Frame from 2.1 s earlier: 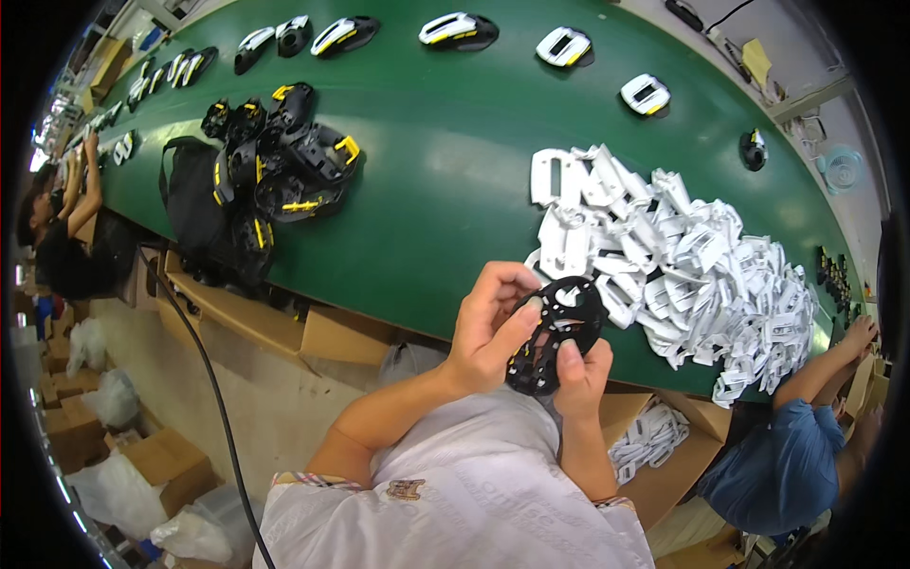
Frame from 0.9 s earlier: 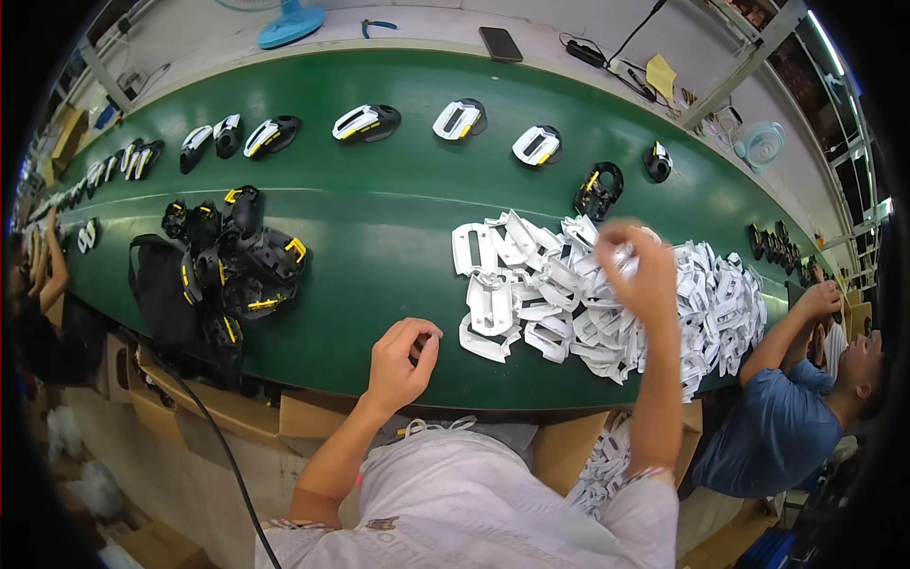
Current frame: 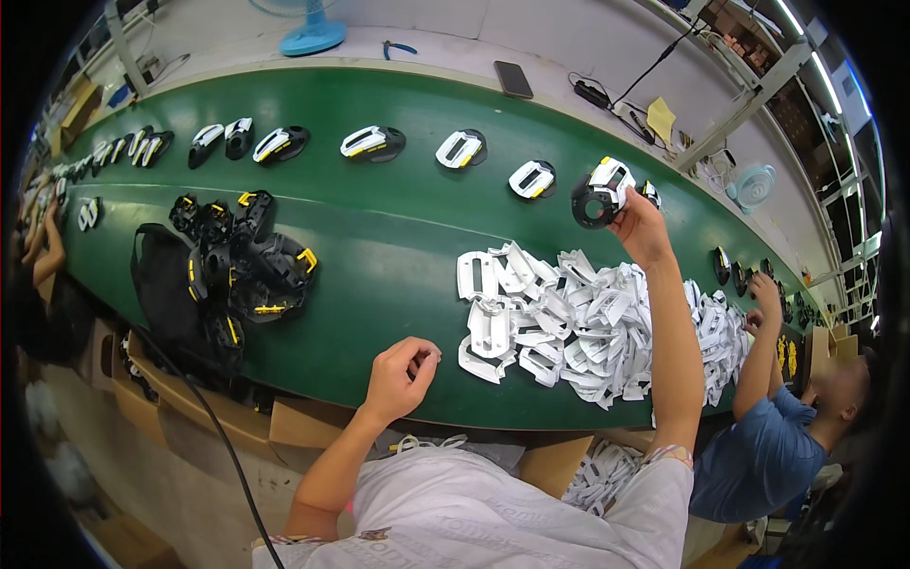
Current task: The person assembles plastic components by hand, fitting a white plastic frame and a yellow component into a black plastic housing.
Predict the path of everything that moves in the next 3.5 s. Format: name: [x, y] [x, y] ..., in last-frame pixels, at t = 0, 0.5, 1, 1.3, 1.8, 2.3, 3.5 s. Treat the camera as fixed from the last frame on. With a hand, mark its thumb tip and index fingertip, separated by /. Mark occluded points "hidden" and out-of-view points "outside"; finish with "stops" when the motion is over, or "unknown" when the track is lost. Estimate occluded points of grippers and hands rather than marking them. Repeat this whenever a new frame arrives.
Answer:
black housing with white frame and yellow insert: [601, 193] [621, 194] [626, 200] [606, 186] [540, 198] stops
white plastic frame: [476, 275] [476, 275] [476, 275] [476, 275] [476, 275] [460, 275] [497, 340]
left hand: [435, 356]/[436, 353] [433, 357]/[436, 356] [433, 355]/[436, 354] [433, 353]/[436, 352] [432, 357]/[432, 354] [432, 353]/[434, 351] [485, 349]/[477, 351]
right hand: [634, 189]/[613, 184] [646, 184]/[629, 181] [653, 183]/[631, 172] [624, 167]/[608, 165] [576, 204]/[576, 197] [494, 282]/[452, 264] [516, 339]/[523, 324]

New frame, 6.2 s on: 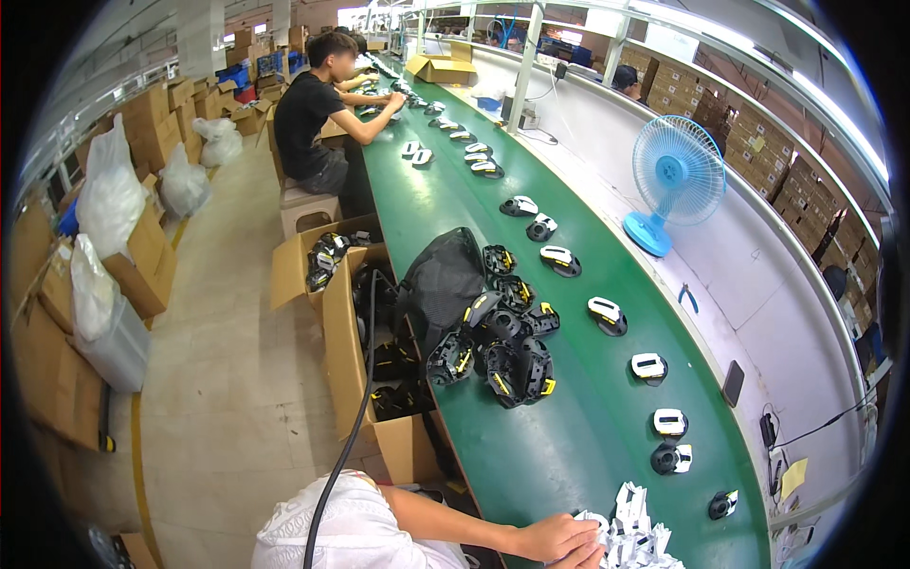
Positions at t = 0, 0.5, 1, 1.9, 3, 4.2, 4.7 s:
white plastic frame: [590, 529] [595, 534] [595, 532] [595, 539] [599, 541] stops
right hand: [567, 546]/[561, 550] [597, 549]/[583, 553] [559, 558]/[555, 560] [588, 557]/[586, 555] [596, 555]/[588, 554] [562, 558]/[561, 554] [560, 561]/[562, 558]

